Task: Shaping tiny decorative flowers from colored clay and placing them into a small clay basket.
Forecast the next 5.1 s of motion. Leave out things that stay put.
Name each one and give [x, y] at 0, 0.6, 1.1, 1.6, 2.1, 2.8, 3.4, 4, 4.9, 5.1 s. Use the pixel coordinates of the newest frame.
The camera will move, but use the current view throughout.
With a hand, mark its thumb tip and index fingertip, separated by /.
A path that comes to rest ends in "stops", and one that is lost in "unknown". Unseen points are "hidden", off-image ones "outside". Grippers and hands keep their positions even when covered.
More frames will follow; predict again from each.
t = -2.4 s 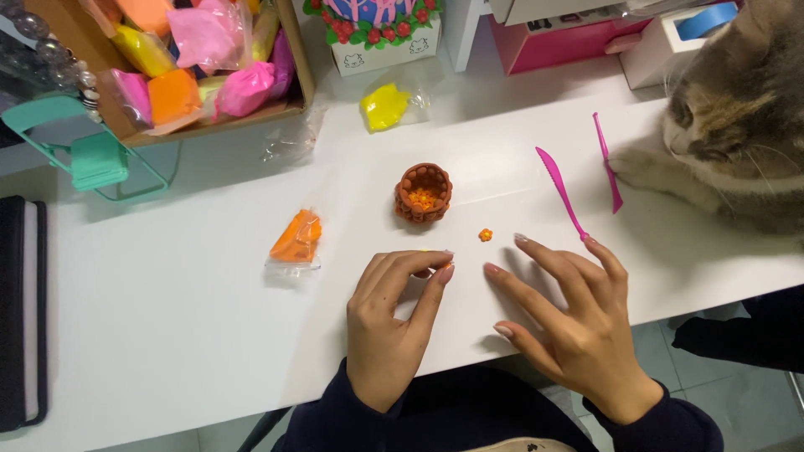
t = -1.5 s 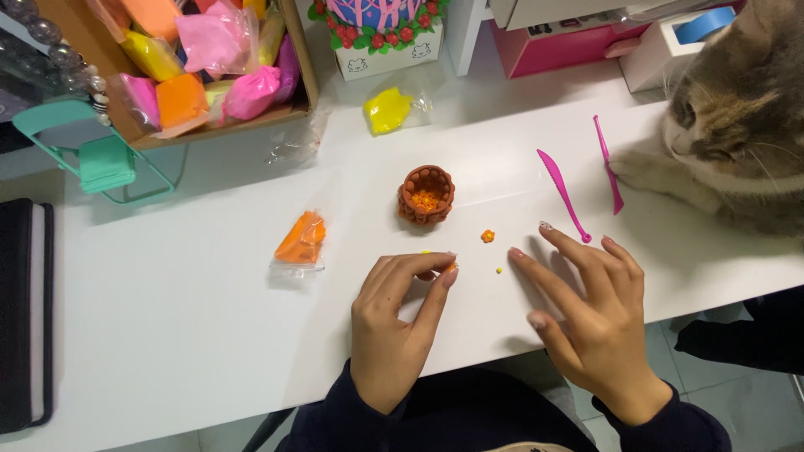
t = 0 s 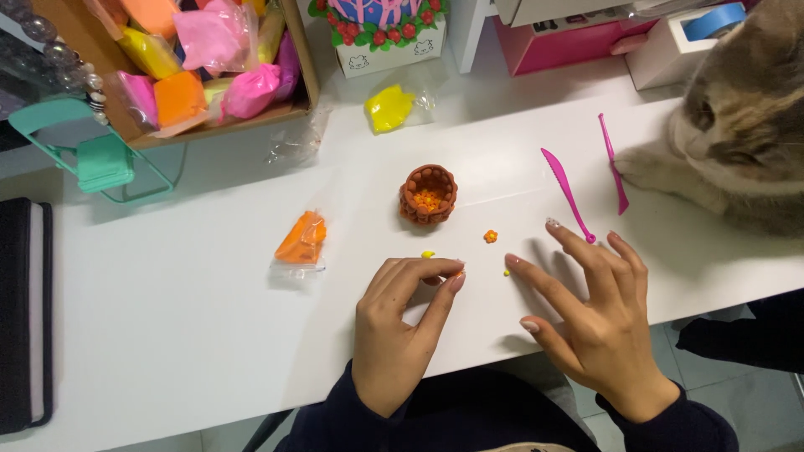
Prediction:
small lump of orange clay: [460, 272] [477, 292] [475, 297] [474, 303] [473, 309] [470, 299] stops
left hand: [455, 276]/[460, 274] [477, 299]/[468, 275] [483, 311]/[466, 270] [479, 314]/[473, 302] [467, 303]/[463, 302] [462, 292]/[457, 285] [466, 291]/[451, 275] stops
right hand: [523, 320]/[514, 261] [487, 303]/[479, 272] [486, 315]/[484, 304] [481, 322]/[490, 317] [491, 304]/[490, 298] [542, 252]/[539, 245] [551, 297]/[539, 259] [561, 305]/[541, 264] [609, 270]/[533, 252] [592, 270]/[515, 258]

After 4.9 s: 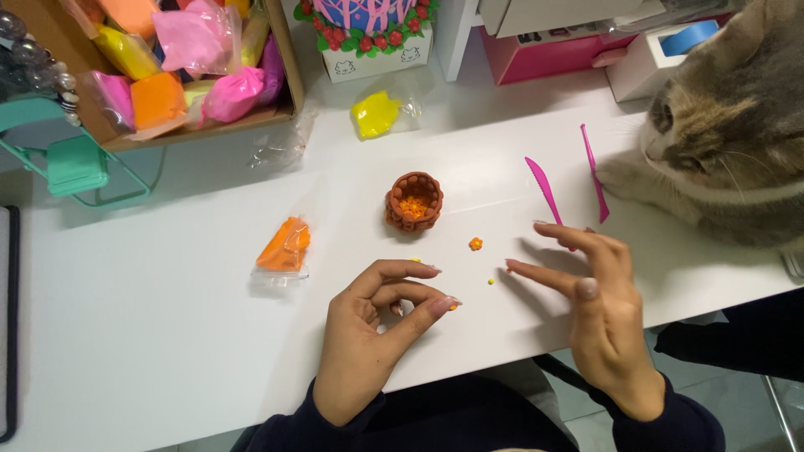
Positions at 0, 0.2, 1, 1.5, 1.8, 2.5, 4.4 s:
right hand: [590, 280]/[517, 261] [573, 280]/[499, 267] [514, 281]/[492, 267] [509, 276]/[502, 266] [504, 273]/[500, 266] [641, 181]/[632, 160] outside

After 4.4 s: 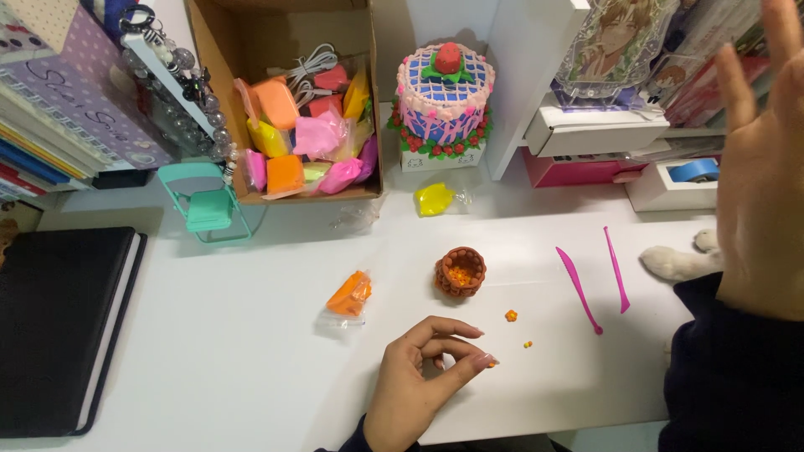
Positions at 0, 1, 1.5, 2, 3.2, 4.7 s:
small lump of orange clay: [490, 365] [492, 365] [493, 364] [486, 357] [481, 351] [481, 344]
left hand: [490, 357]/[478, 338] [490, 355]/[479, 337] [491, 356]/[481, 338] [480, 348]/[472, 332] [475, 345]/[463, 326] [472, 341]/[467, 325]

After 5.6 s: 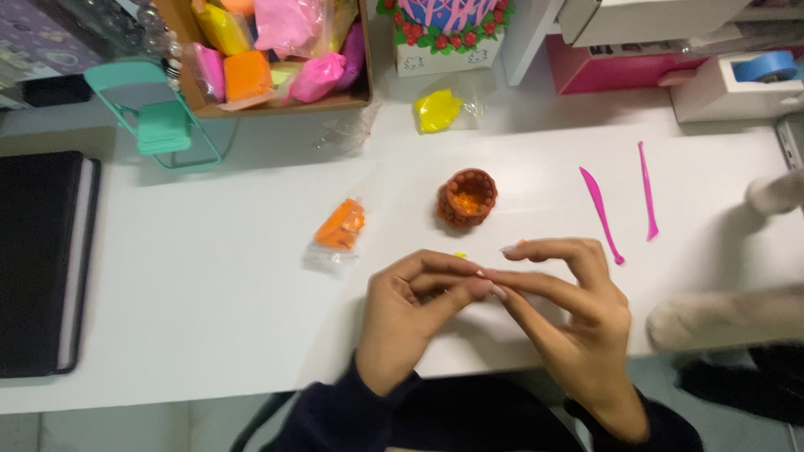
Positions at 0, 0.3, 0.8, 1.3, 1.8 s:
left hand: [494, 293]/[484, 275] [491, 286]/[481, 269] [445, 278]/[444, 275] [428, 280]/[435, 261] [419, 269]/[428, 242]
right hand: [505, 290]/[498, 275] [517, 277]/[513, 263] [532, 295]/[495, 273] [513, 316]/[487, 277] [509, 336]/[496, 286]

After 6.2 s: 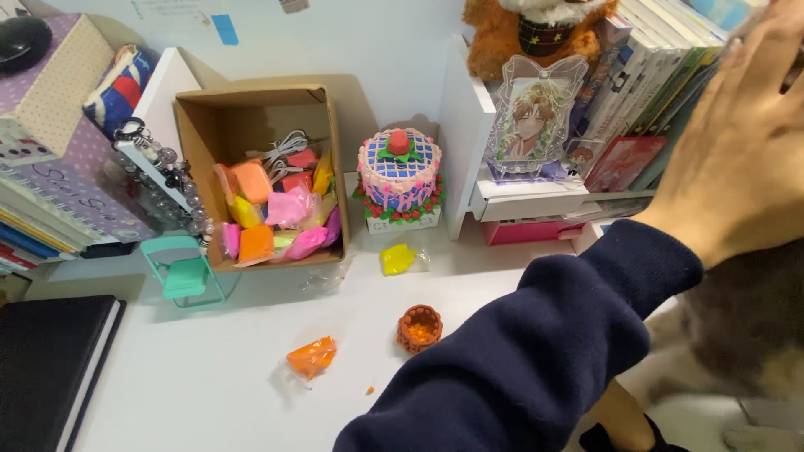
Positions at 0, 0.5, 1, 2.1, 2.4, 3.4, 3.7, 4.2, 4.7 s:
left hand: outside outside [719, 234]/[714, 123] [412, 417]/[426, 399] outside outside outside [420, 413]/[423, 426] [431, 417]/[431, 427]

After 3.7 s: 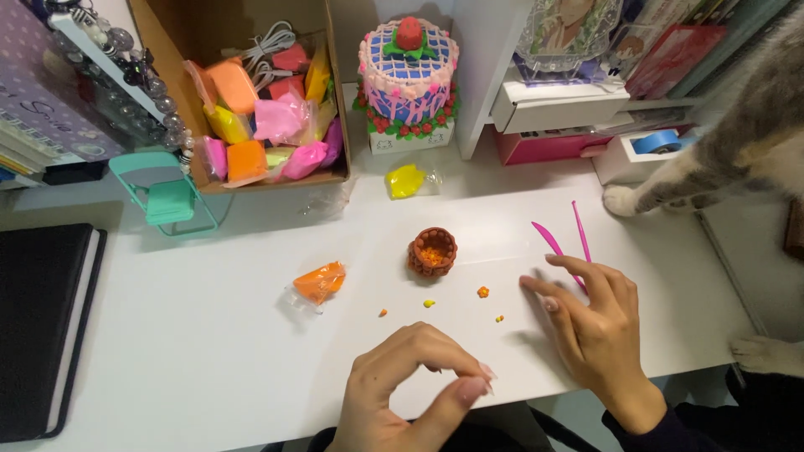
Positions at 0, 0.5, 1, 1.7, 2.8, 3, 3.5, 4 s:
tiny orange clay petal: hidden [519, 285] [510, 296] [497, 312] stops
left hand: [481, 372]/[481, 377] [443, 333]/[445, 345] [452, 336]/[452, 346] [453, 337]/[455, 346] [431, 316]/[427, 295] [425, 307]/[430, 301] [418, 315]/[405, 291] [397, 317]/[397, 317]
right hand: [548, 300]/[525, 281] [587, 288]/[535, 281] [574, 292]/[523, 283] [561, 300]/[500, 308] [606, 293]/[549, 280] [594, 305]/[541, 291] [561, 327]/[516, 313] [526, 343]/[500, 329]

